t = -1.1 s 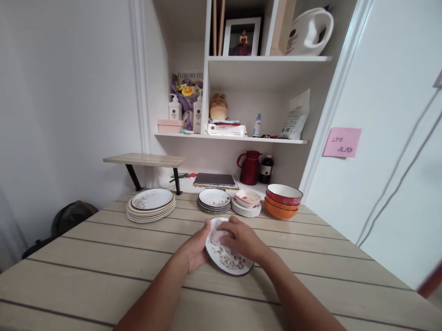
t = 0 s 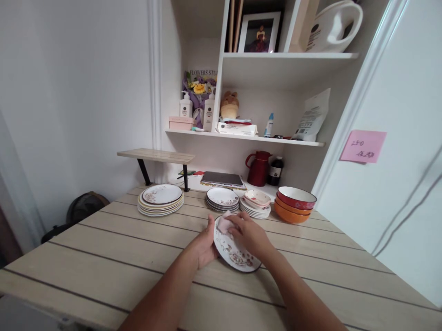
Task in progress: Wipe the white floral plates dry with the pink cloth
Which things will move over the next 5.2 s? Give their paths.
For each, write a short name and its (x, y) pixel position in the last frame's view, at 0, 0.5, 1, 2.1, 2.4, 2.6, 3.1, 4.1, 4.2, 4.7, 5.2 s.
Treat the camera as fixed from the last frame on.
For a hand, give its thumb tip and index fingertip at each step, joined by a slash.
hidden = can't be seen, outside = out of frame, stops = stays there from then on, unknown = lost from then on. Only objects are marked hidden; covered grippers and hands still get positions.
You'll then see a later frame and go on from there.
white floral plate: (237, 246) (237, 246) (239, 246) (240, 251) (240, 252) (240, 252) (242, 254) (245, 255) (245, 255) (248, 253) hidden
pink cloth: (227, 225) (242, 254) (240, 232) (249, 248) (238, 251) (227, 230) (249, 255) (244, 248) (243, 248) (240, 232) (245, 251)
left hand: (215, 216)/(236, 224) (217, 216)/(238, 227) (217, 216)/(238, 227) (222, 218)/(239, 230) (222, 218)/(239, 233) (221, 217)/(238, 230) (225, 220)/(239, 232) (231, 222)/(240, 233) stops
right hand: (234, 231)/(227, 221) (242, 251)/(240, 245) (245, 233)/(242, 227) (254, 247)/(250, 242) (241, 253)/(235, 245) (232, 236)/(229, 230) (248, 249)/(249, 246) (245, 247)/(245, 243) (242, 245)/(240, 241) (243, 232)/(242, 227) (244, 247)/(243, 241)

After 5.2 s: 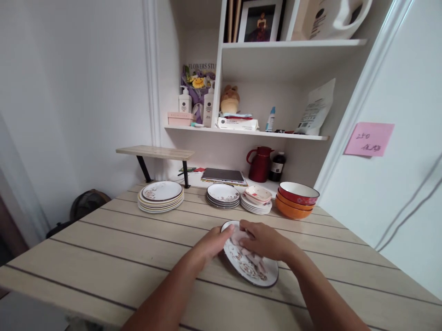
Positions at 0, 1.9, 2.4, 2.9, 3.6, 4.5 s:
pink cloth: (245, 246) (250, 251) (236, 227) (250, 252) (245, 236) (239, 230)
right hand: (244, 243)/(243, 237) (245, 240)/(246, 237) (238, 227)/(241, 224) (244, 244)/(245, 240) (245, 232)/(247, 229) (240, 228)/(242, 226)

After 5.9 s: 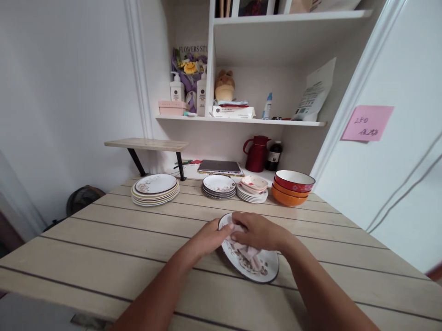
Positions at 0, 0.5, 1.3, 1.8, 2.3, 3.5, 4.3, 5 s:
pink cloth: (245, 246) (231, 221) (230, 228) (240, 232) (233, 233) (240, 232) (238, 231) (237, 225)
left hand: (236, 225)/(239, 226) (233, 222)/(236, 223) (232, 222)/(236, 225) (235, 229)/(234, 231) (233, 229)/(234, 230) (234, 232)/(235, 232) (234, 233)/(235, 231) (233, 236)/(234, 232)
right hand: (236, 237)/(238, 233) (233, 218)/(235, 216) (230, 223)/(232, 220) (239, 224)/(242, 222) (231, 227)/(232, 222) (237, 226)/(240, 222) (236, 226)/(237, 220) (248, 243)/(235, 213)

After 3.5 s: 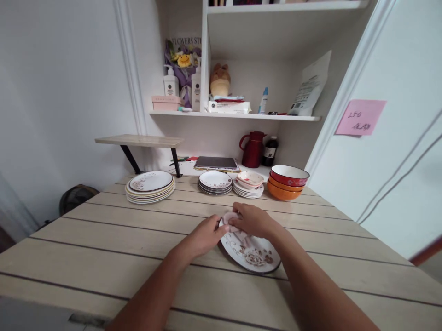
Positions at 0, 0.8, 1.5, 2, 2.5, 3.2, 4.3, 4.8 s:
white floral plate: (249, 245) (249, 246) (250, 244) (249, 250) (240, 240) (230, 219) (229, 224) (229, 223)
pink cloth: (235, 227) (234, 226) (233, 221) (236, 213) (238, 204) hidden (227, 212) (232, 224)
left hand: (230, 227)/(231, 227) (230, 228)/(231, 226) (229, 231)/(230, 227) (228, 229)/(231, 222) (225, 219)/(224, 208) (225, 214)/(228, 207) (217, 211)/(226, 208) (216, 211)/(227, 208)
right hand: (233, 222)/(236, 217) (232, 221)/(233, 215) (243, 237)/(231, 209) (243, 226)/(237, 208) (246, 219)/(235, 197) unknown

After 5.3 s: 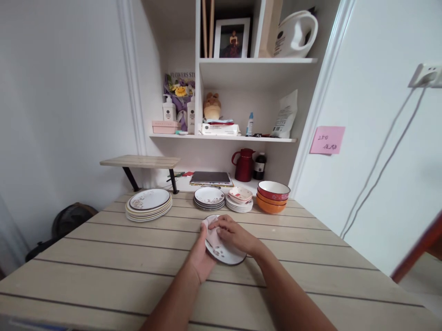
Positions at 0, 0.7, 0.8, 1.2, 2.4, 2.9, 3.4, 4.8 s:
pink cloth: (215, 230) (234, 238) (233, 248) (214, 227) (232, 237) (214, 228) (229, 241) (213, 233)
right hand: (219, 233)/(211, 229) (237, 248)/(232, 238) (234, 260)/(229, 248) (215, 232)/(212, 223) (236, 242)/(231, 235) (215, 236)/(211, 228) (231, 245)/(228, 239) (213, 239)/(210, 233)

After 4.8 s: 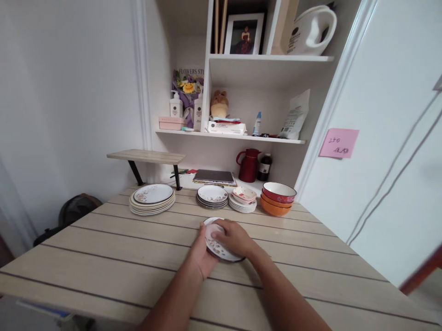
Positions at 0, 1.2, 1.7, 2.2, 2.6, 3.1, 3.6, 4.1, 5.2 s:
pink cloth: (215, 231) (213, 228) (225, 232) (231, 227) (230, 226) (226, 224) (222, 223) (217, 221) (227, 224)
right hand: (215, 237)/(212, 230) (215, 232)/(213, 226) (229, 236)/(227, 233) (235, 230)/(231, 224) (236, 230)/(232, 222) (232, 227)/(226, 221) (226, 225)/(222, 218) (220, 230)/(212, 221) (230, 227)/(228, 221)

